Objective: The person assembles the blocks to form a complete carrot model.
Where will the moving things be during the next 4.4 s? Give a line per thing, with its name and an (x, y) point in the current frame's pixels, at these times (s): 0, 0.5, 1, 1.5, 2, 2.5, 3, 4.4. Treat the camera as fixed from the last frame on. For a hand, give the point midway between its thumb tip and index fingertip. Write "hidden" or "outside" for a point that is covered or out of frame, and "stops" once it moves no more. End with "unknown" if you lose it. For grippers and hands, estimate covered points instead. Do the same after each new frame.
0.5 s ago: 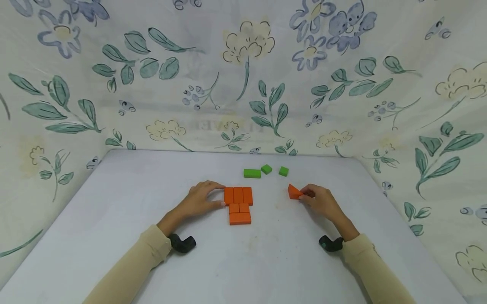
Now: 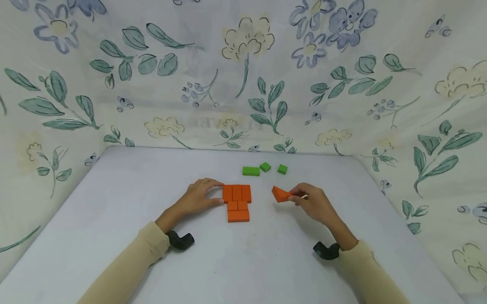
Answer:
orange triangular block: (280, 195) (243, 221) (239, 224) stops
green rectangular block: (251, 171) (251, 171) (251, 171) (251, 171) (251, 171) (251, 171) (251, 171) (238, 177)
right hand: (284, 198) (248, 220) (243, 222) (243, 220) (242, 221) (245, 217) (257, 174) (240, 178)

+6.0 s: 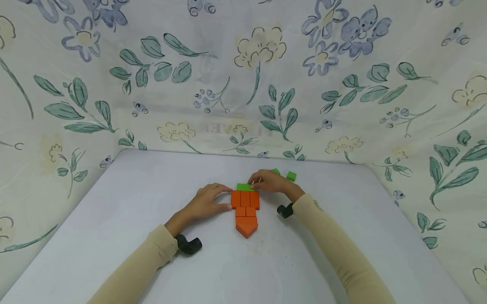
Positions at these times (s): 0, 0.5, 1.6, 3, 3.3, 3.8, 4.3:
small green cube: (275, 171) (275, 171) hidden (267, 173) (260, 180) (256, 184) (256, 184)
right hand: (245, 187) (245, 187) (256, 173) (264, 176) (258, 181) (254, 186) (255, 186)

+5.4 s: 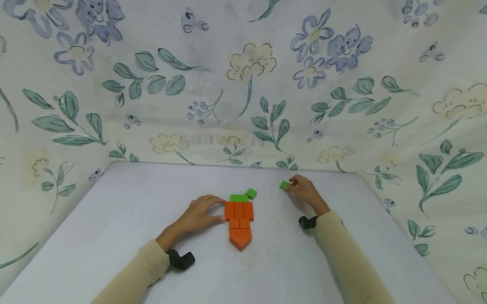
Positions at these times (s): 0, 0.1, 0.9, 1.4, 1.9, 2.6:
small green cube: (285, 186) (285, 186) (252, 179) (230, 186) (229, 189) (227, 192)
right hand: (283, 185) (282, 185) (249, 180) (227, 186) (225, 189) (223, 191)

